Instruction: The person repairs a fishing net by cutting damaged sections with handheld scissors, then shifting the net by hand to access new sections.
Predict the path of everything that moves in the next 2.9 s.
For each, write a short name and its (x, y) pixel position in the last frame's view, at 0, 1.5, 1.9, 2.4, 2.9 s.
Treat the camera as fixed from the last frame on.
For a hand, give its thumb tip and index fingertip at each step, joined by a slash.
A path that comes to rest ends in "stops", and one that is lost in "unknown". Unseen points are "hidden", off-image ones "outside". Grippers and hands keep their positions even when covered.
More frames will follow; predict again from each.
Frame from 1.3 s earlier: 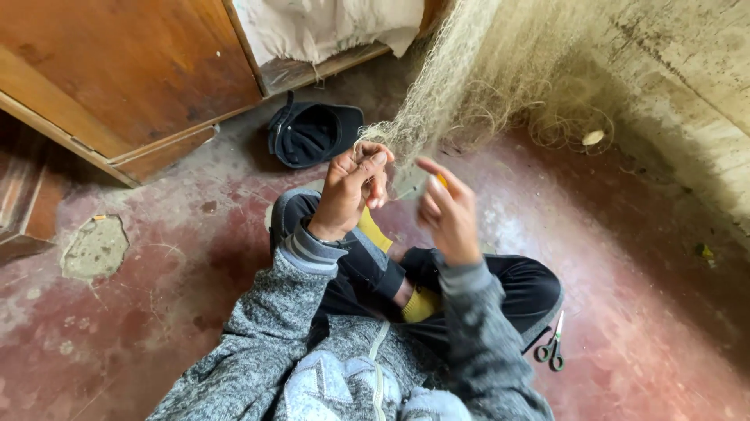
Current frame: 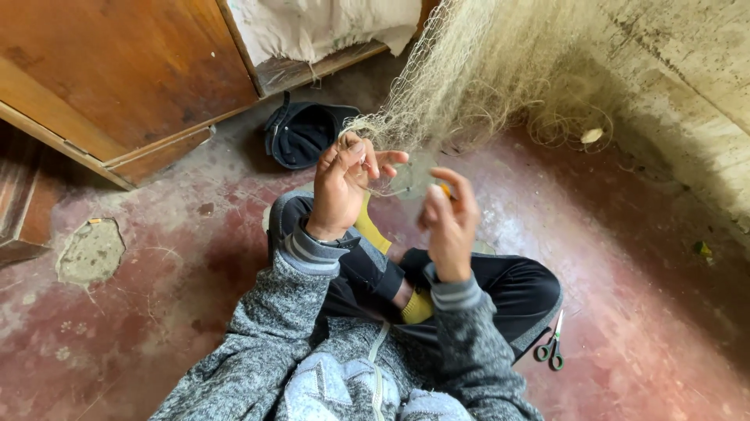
pale nylon fishing net: (457, 70) (427, 75) (445, 60) (446, 57) (454, 56)
yellow netting needle: (445, 189) (471, 140) (400, 127) (387, 124) (373, 132)
left hand: (360, 145)/(356, 163) (344, 131)/(347, 134) (356, 127)/(358, 126) (353, 125)/(358, 124) (366, 135)/(368, 131)
right hand: (435, 188)/(433, 175) (494, 155)/(474, 139) (413, 122)/(404, 118) (398, 119)/(392, 115) (385, 136)/(377, 120)

